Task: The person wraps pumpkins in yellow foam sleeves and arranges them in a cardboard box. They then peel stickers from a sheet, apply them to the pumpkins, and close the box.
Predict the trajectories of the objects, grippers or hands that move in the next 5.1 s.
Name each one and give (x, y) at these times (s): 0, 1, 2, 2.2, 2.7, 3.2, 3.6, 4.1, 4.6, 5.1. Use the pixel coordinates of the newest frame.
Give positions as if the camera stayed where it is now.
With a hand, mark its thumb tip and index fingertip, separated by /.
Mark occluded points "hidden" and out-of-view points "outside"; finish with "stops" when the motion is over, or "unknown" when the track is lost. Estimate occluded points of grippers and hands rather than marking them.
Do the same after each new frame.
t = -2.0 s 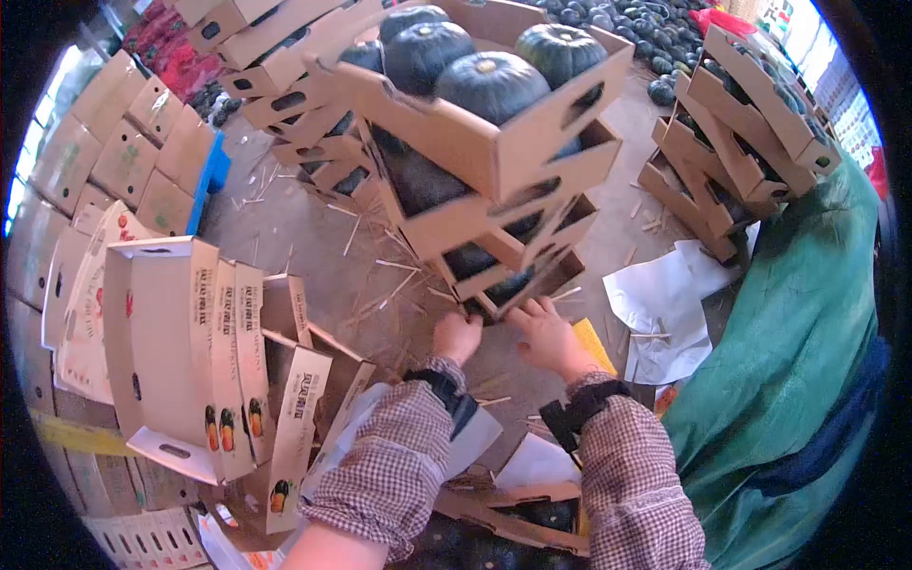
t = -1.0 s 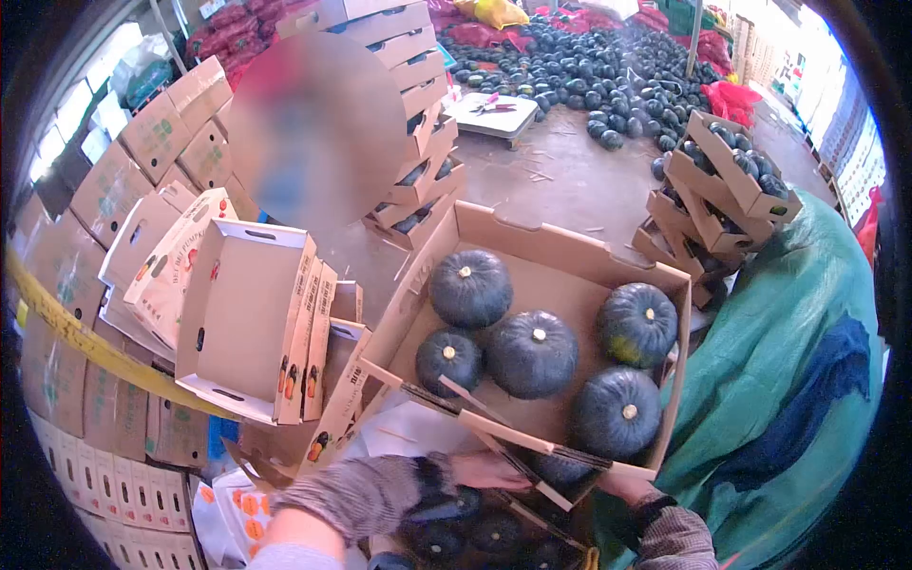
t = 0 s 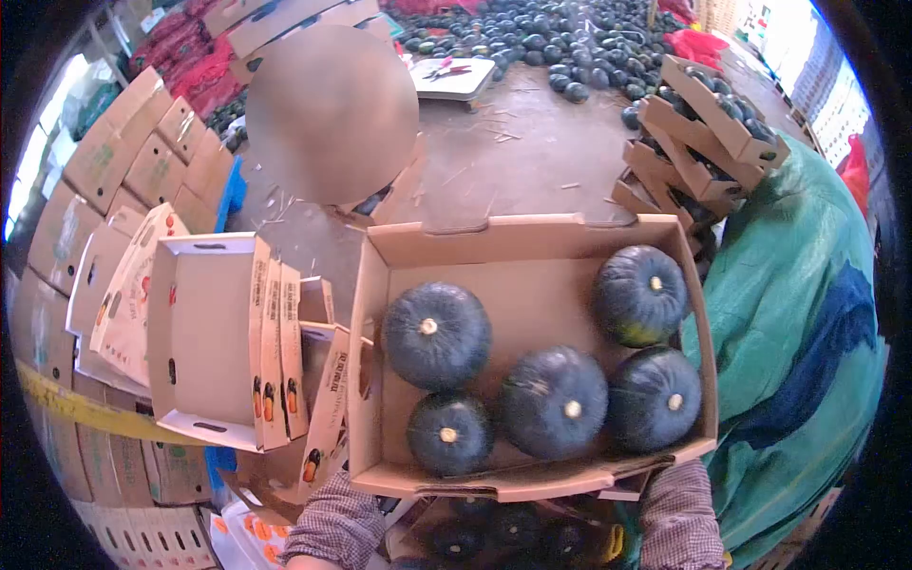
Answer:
open cardboard tray: (527, 356) (525, 395) outside outside outside stops
dark green pumpkin: (554, 402) (569, 420) outside outside hidden outside outside stops
striped green pumpkin: (640, 295) (659, 295) (592, 532) (600, 521) outside outside outside outside outside outside
striped green pumpkin: (653, 399) (668, 414) outside outside hidden outside outside outside outside outside
dark green pumpkin with yellow patch: (436, 335) (430, 356) outside (408, 563) hidden hidden outside outside outside outside
small dark green pumpkin: (450, 432) (459, 466) outside outside outside outside outside outside outside outside
left hand: (417, 397)/(408, 376) (405, 397)/(400, 377) (382, 549)/(382, 526) (377, 550)/(377, 526) unknown
right hand: (605, 446)/(595, 433) (621, 464)/(611, 454) outside (705, 559)/(696, 549) unknown

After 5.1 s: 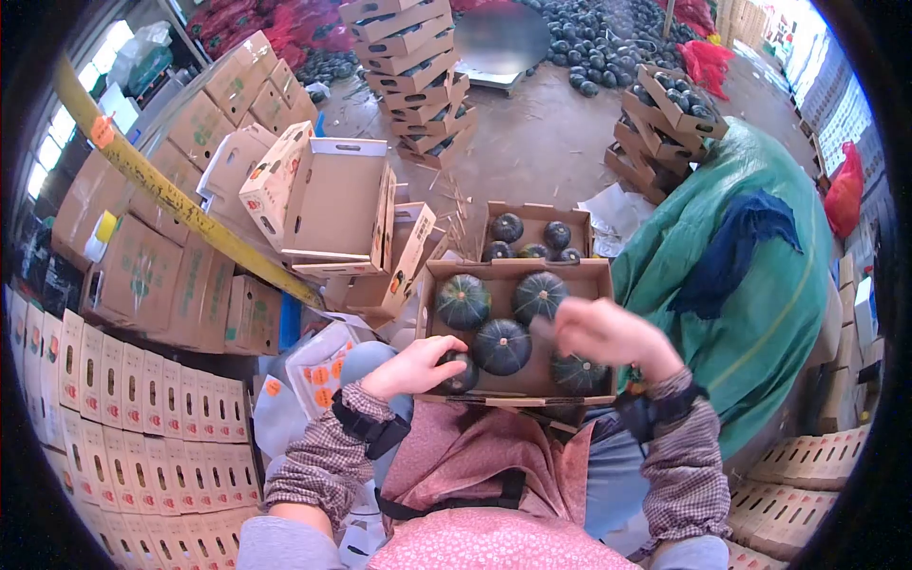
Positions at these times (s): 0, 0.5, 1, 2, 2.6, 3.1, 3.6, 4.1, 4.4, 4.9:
dark green pumpkin: (502, 346) (502, 346) (502, 346) (502, 346) (502, 346) (502, 346) (502, 346) (502, 346) (500, 359) (551, 302)
yellow foam sleeve: hidden hidden hidden (723, 426) (560, 467) (550, 461) (541, 452) (499, 380) (501, 356) (550, 299)
left hand: (463, 368)/(465, 347) (458, 321)/(455, 281) (448, 282)/(464, 271) (652, 481)/(647, 471) (562, 498)/(549, 491) (510, 458)/(527, 455) (530, 456)/(517, 440) (480, 358)/(477, 368) (499, 318)/(494, 317) (533, 257)/(535, 265)
right hand: (565, 337)/(564, 337) (544, 334)/(526, 288) (724, 377)/(724, 356) (722, 437)/(731, 433) (566, 500)/(588, 468) (572, 468)/(570, 460) (542, 439)/(553, 446) (535, 362)/(533, 358) (523, 338)/(525, 337) (596, 273)/(594, 284)

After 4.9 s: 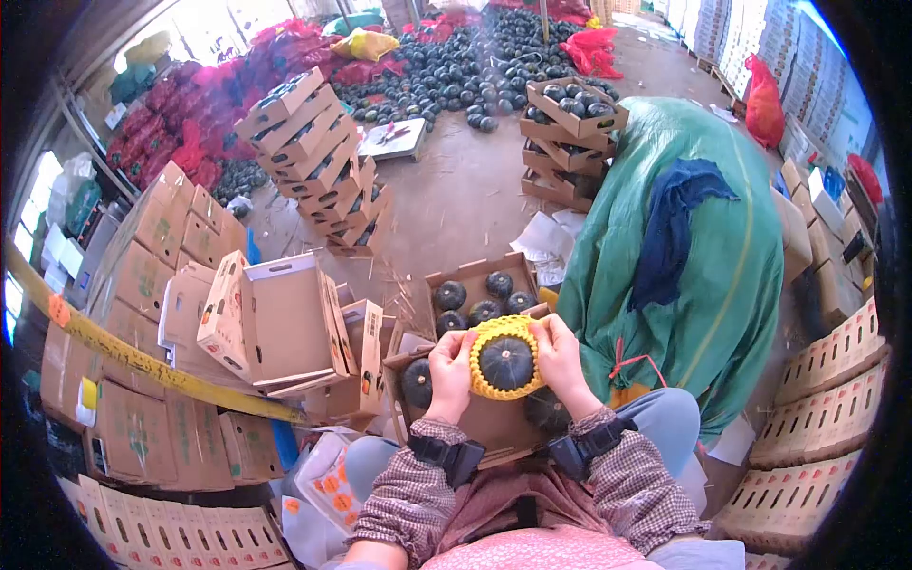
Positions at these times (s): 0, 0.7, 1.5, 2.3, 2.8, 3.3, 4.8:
dark green pumpkin: (506, 362) (507, 360) (491, 421) stops
yellow foam sleeve: (506, 358) (506, 361) (490, 421) stops
bunch of yellow foam sleeves: hidden hidden (632, 398) (650, 398) (660, 395) (587, 457) (525, 478)
left hand: (472, 332)/(477, 339) (499, 372)/(487, 333) (488, 448)/(512, 410) (522, 492)/(524, 476) (544, 505)/(543, 491) (563, 537)/(562, 524) (567, 489)/(564, 478)
right hand: (536, 324)/(538, 334) (540, 356)/(531, 332) (641, 412)/(641, 408) (626, 392)/(634, 384) (666, 418)/(674, 384) (595, 508)/(595, 490) (569, 476)/(572, 430)

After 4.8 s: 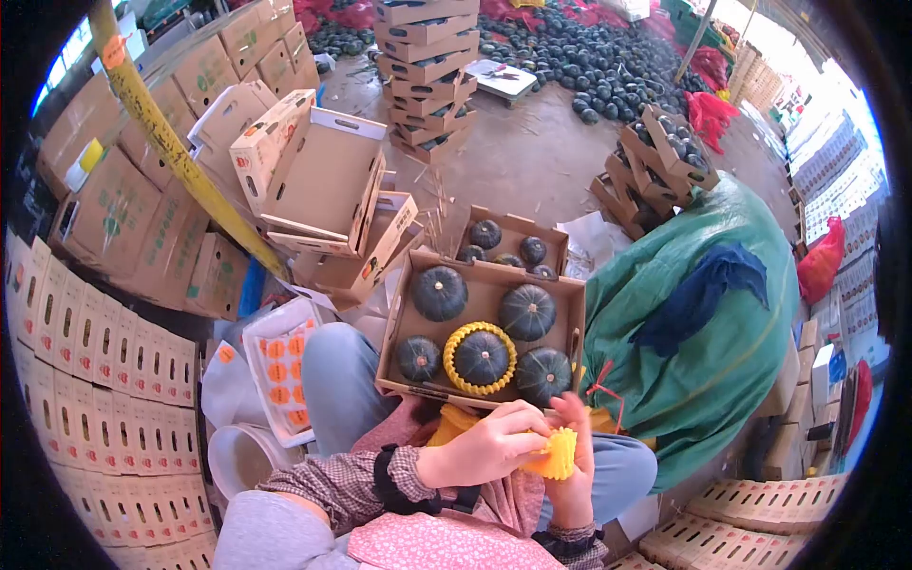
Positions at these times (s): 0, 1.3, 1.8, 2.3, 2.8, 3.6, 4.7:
striped green pumpkin: (527, 312) (493, 354) (482, 353) (544, 313) stops
yellow foam sleeve: (553, 453) (491, 347) (481, 352) (539, 314) stops
yellow foam sleeve: hidden hidden hidden hidden (527, 447) (515, 468) (519, 458)
left hand: (537, 458)/(543, 444) (478, 305)/(474, 312) (469, 332)/(480, 315) (519, 339)/(515, 281) (517, 451)/(513, 441) (507, 475)/(518, 465) (501, 460)/(517, 444)
right hand: (547, 445)/(567, 402) (537, 333)/(538, 339) (524, 356)/(527, 340) (577, 299)/(574, 286) (535, 462)/(540, 456) (517, 485)/(531, 478) (541, 464)/(540, 451)

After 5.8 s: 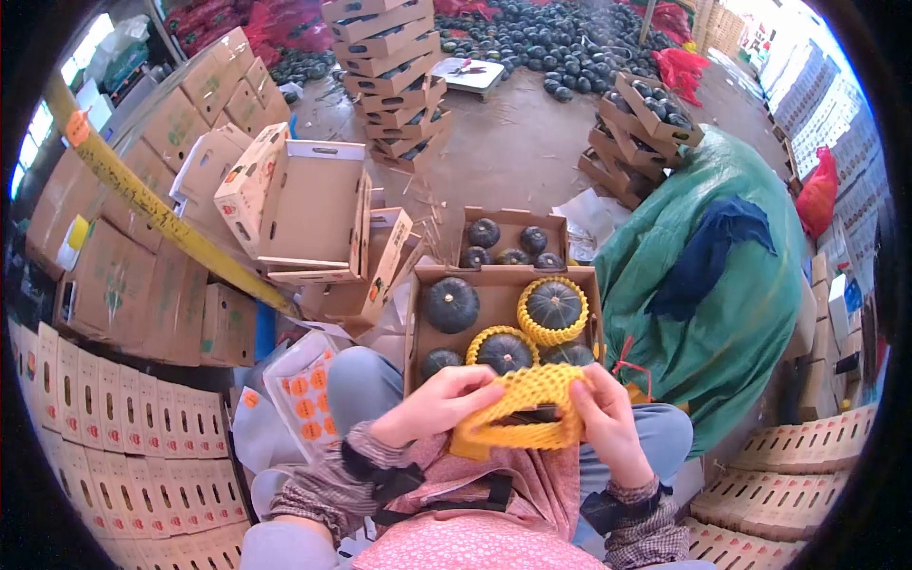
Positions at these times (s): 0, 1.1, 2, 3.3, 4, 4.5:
dark green pumpkin: (503, 353) hidden hidden (548, 373) (573, 371) (573, 371)
striped green pumpkin: (569, 359) (514, 357) (516, 355) (616, 355) (502, 340) (506, 347)
yellow foam sleeve: (503, 348) hidden hidden (546, 376) (578, 374) (578, 374)
yellow foam sleeve: (524, 408) (515, 355) (519, 355) (618, 358) (499, 340) (506, 347)
left hand: (502, 391)/(505, 401) (489, 313)/(490, 315) (495, 330)/(500, 310) (537, 395)/(515, 387) (454, 372)/(444, 341) (469, 327)/(466, 278)
right hand: (573, 384)/(565, 386) (558, 330)/(554, 339) (547, 353)/(560, 324) (627, 382)/(620, 344) (492, 374)/(503, 309) (562, 453)/(571, 445)

